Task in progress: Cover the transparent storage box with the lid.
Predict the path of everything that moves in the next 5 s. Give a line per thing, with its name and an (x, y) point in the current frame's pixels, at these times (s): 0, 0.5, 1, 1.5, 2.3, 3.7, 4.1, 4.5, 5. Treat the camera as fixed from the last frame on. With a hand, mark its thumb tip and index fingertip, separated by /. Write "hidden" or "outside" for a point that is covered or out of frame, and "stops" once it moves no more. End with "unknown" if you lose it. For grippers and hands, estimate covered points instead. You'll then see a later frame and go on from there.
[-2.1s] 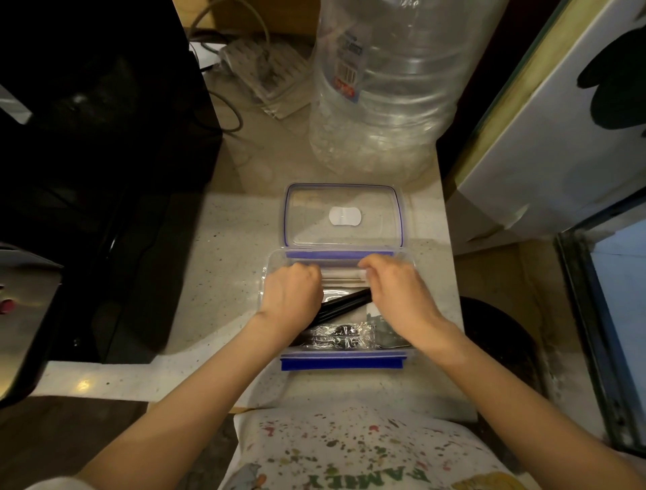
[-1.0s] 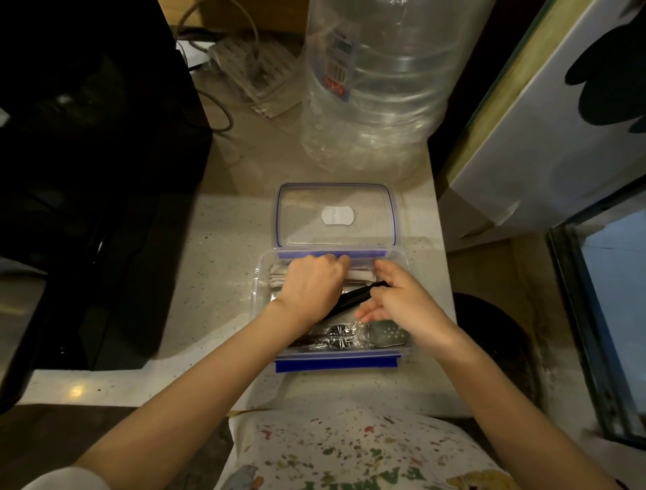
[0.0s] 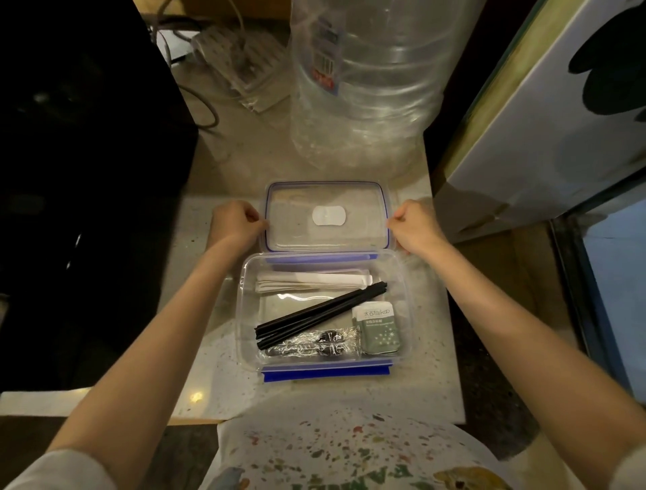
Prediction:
clear lid with blue rim: (327, 215) (324, 213) (332, 298) (328, 303) (327, 298) stops
left hand: (267, 220)/(259, 221) (239, 211)/(237, 191) (281, 395)/(250, 279) (284, 370)/(248, 291) (300, 387)/(294, 324) (289, 370)/(293, 330) (301, 342)/(289, 310) (316, 259)/(298, 226) (316, 256)/(303, 231)
right hand: (392, 220)/(396, 228) (405, 227)/(406, 207) (408, 306)/(415, 262) (411, 304)/(404, 266) (334, 379)/(340, 336) (345, 360)/(342, 334) (332, 259)/(332, 220) (330, 262)/(337, 229) (329, 264)/(337, 227)

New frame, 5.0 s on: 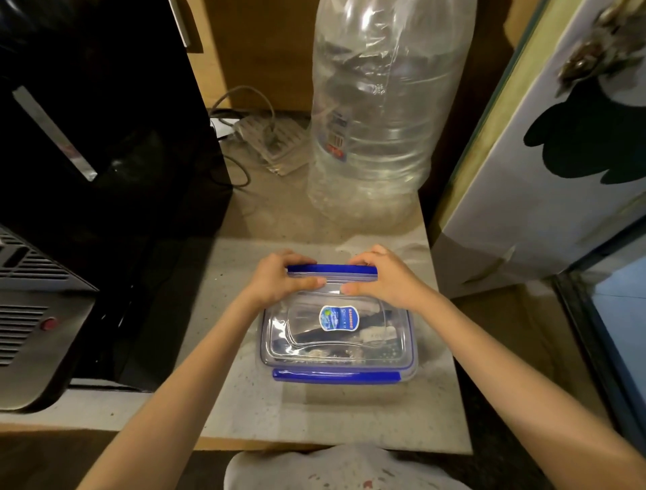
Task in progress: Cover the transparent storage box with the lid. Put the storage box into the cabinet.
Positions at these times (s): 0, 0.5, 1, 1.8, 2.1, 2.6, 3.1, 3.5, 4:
clear storage box with blue latches: (337, 328) (337, 328) (334, 314) (339, 279) (351, 187) hidden hidden hidden hidden
clear lid with blue rim: (338, 319) (338, 319) (336, 305) (338, 262) (352, 156) hidden hidden hidden hidden
left hand: (327, 284)/(317, 265) (323, 279)/(316, 267) (318, 290)/(286, 239) (329, 347)/(298, 250) (342, 249)/(293, 139) outside unknown
right hand: (339, 291)/(345, 263) (339, 289)/(345, 274) (351, 274)/(370, 271) (376, 264)/(388, 254) (407, 170)/(416, 156) unknown

